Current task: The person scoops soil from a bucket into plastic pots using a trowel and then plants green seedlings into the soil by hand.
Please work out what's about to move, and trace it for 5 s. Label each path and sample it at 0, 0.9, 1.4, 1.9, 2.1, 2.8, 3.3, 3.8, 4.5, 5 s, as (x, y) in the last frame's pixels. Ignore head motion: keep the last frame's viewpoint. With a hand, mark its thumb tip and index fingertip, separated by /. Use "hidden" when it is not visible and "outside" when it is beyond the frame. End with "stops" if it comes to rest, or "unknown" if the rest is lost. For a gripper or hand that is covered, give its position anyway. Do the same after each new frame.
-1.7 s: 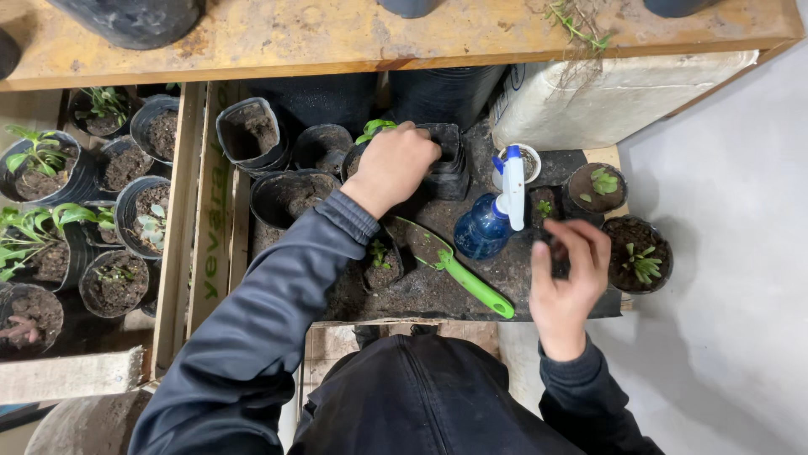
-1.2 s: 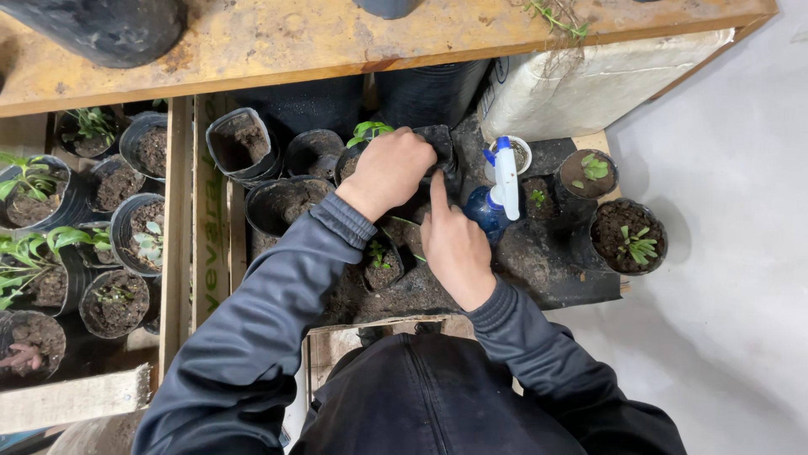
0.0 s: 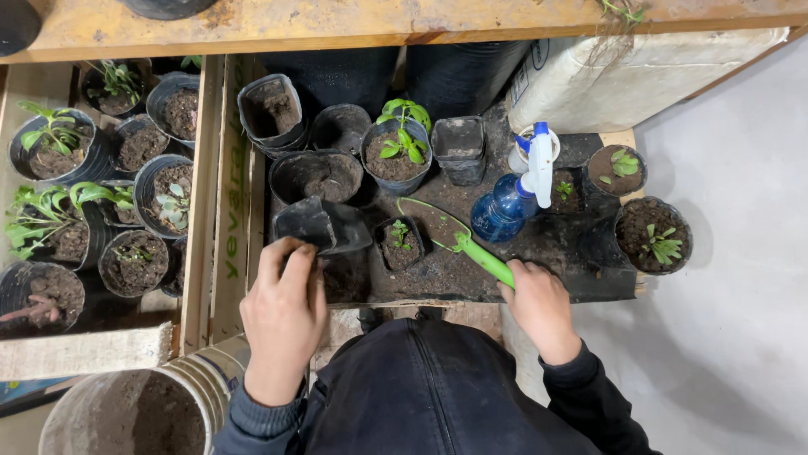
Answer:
green garden trowel: (463, 241) (541, 257) (545, 243) (355, 404) outside (193, 342) (196, 348) (166, 410) outside outside
small square black plastic pot: (322, 227) (341, 248) (331, 233) (263, 397) outside outside outside outside outside outside
left hand: (316, 263)/(317, 252) (360, 272)/(323, 247) (356, 252)/(306, 239) (297, 402)/(241, 380) outside outside outside outside outside outside/(115, 449)
right hand: (500, 292)/(512, 272) (601, 299)/(615, 272) (651, 296)/(654, 270) (470, 389)/(491, 359) outside/(265, 426) (220, 346)/(228, 341) (228, 343)/(237, 341) (191, 403)/(209, 389) (131, 424)/(146, 427) outside/(119, 449)

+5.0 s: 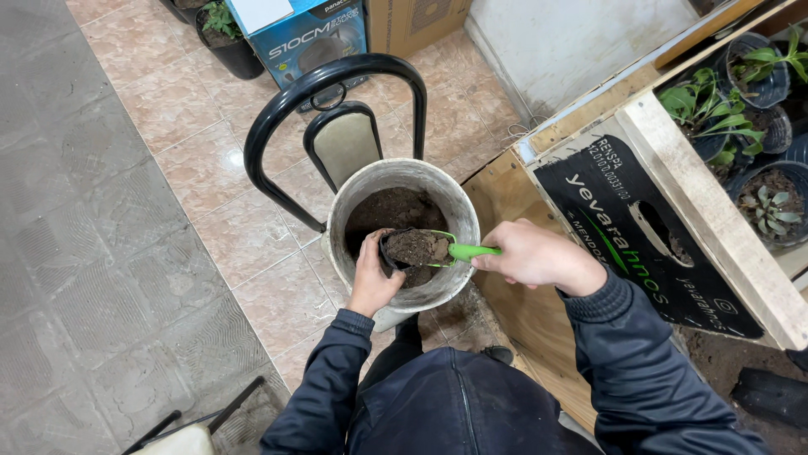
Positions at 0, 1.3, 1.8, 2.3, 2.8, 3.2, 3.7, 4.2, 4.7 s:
green garden trowel: (454, 250) (440, 254) (436, 255) (422, 266) (434, 263) (423, 243) (392, 238) (386, 249) (416, 248)
small square black plastic pot: (396, 249) (344, 237) (373, 242) (761, 400) (749, 333) stops
left hand: (395, 273)/(389, 231) (356, 264)/(327, 231) (384, 276)/(358, 238) (700, 411)/(736, 358) (707, 381)/(694, 322) (435, 275)/(435, 267) (381, 269)/(383, 265) (375, 268)/(384, 275) (356, 234)/(355, 219)
right hand: (480, 263)/(489, 277) (462, 266)/(458, 254) (456, 275)/(448, 258) (438, 294)/(433, 268) (448, 293)/(445, 268) (430, 250)/(426, 238) (393, 248)/(399, 247) (388, 260)/(400, 259) (440, 262)/(449, 271)

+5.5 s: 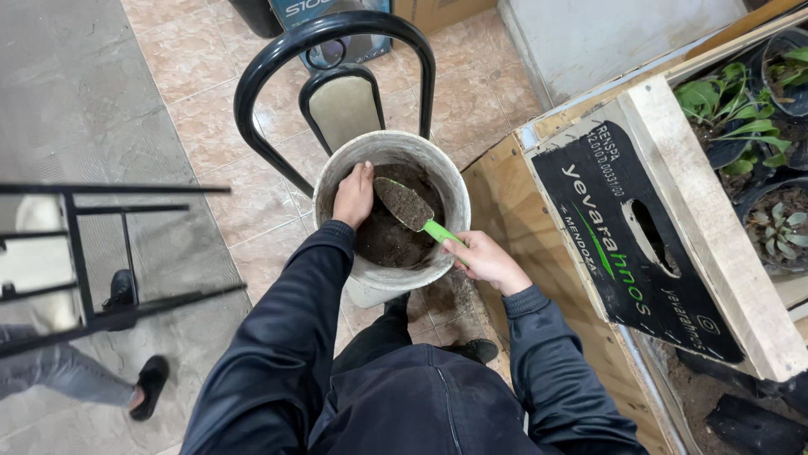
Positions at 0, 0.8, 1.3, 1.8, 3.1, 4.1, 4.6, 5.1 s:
green garden trowel: (428, 225) (488, 322) outside outside outside outside outside (431, 233)
small square black plastic pot: (732, 377) (732, 377) (732, 377) (700, 347) (699, 366) (738, 379) stops
left hand: (371, 162)/(368, 163) (373, 217)/(405, 223) (612, 378)/(616, 346) (656, 351)/(656, 298) (647, 368)/(677, 325) (653, 381)/(648, 331) (471, 306)/(471, 287) (350, 223)/(348, 212)
right hand: (443, 238)/(444, 253) (542, 372)/(522, 341) outside outside outside outside outside (441, 247)/(449, 241)

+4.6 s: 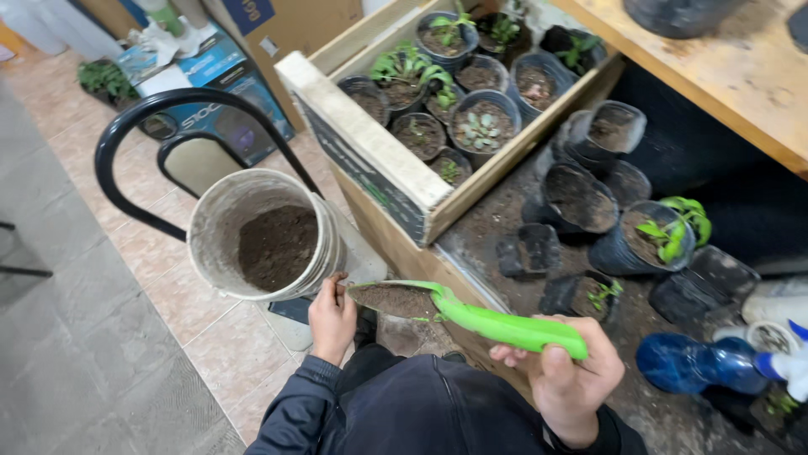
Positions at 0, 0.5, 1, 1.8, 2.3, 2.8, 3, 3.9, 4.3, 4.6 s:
green garden trowel: (444, 303) (293, 237) (293, 261) (276, 260) (305, 245) (302, 246) (296, 256) (638, 325) (613, 311) (600, 281)
small square black plastic pot: (528, 252) (528, 252) (528, 252) (528, 252) (528, 252) (528, 252) (528, 252) (528, 252) (516, 257) (517, 264)
left hand: (348, 290)/(344, 274) (243, 260)/(240, 252) (244, 270)/(241, 263) (225, 270)/(229, 263) (297, 223)/(298, 207) (226, 222)/(253, 218) (232, 231)/(261, 229) (485, 297)/(476, 254) (505, 285)/(503, 236) (495, 294)/(506, 246)
right hand: (551, 343)/(538, 328) (303, 246)/(310, 240) (303, 268)/(307, 262) (286, 260)/(301, 266) (315, 247)/(318, 258) (325, 251)/(323, 258) (329, 273)/(324, 258) (734, 427)/(703, 376) (702, 373)/(669, 342) (620, 302)/(630, 281)

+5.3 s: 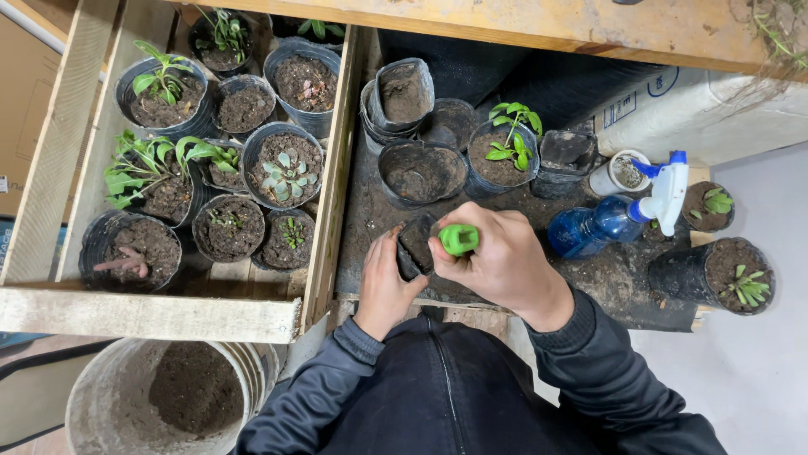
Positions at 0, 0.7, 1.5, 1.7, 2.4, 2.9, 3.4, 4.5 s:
green garden trowel: (454, 239) (541, 254) (295, 414) (208, 405) (221, 371) (222, 395) (209, 392) (247, 435)
left hand: (423, 275)/(401, 228) (392, 291)/(368, 271) (200, 438)/(191, 434) (164, 444)/(152, 442) (175, 446)/(175, 435) (165, 452)/(167, 440) (152, 396)/(148, 377) (198, 378)/(215, 370)
right hand: (435, 236)/(446, 231) (665, 278)/(631, 256) (341, 410)/(324, 394) (227, 408)/(209, 394) (236, 381)/(248, 373) (230, 405)/(243, 383) (236, 386)/(243, 377) (312, 437)/(282, 416)

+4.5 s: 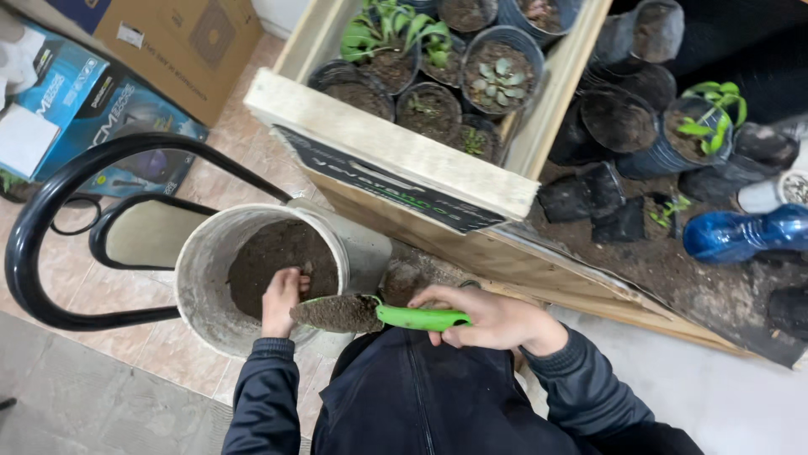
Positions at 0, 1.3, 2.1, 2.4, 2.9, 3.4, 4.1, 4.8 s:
green garden trowel: (380, 313) (705, 190) (687, 177) (673, 179) (681, 179) (685, 208) (696, 287) (319, 300)
small square black plastic pot: (582, 193) (569, 195) (569, 201) (570, 202) (566, 201) (565, 199) (581, 199) (581, 199)
left hand: (288, 268)/(299, 268) (560, 228)/(539, 173) (553, 234)/(548, 182) (553, 232)/(552, 182) (549, 236)/(549, 181) (550, 237)/(538, 181) (493, 261)/(486, 245) (246, 340)/(230, 334)
right hand: (445, 333)/(413, 309) (744, 203)/(733, 182) (671, 170)/(681, 162) (661, 167)/(672, 166) (661, 174)/(678, 173) (695, 211)/(694, 198) outside/(786, 306) (345, 300)/(330, 287)

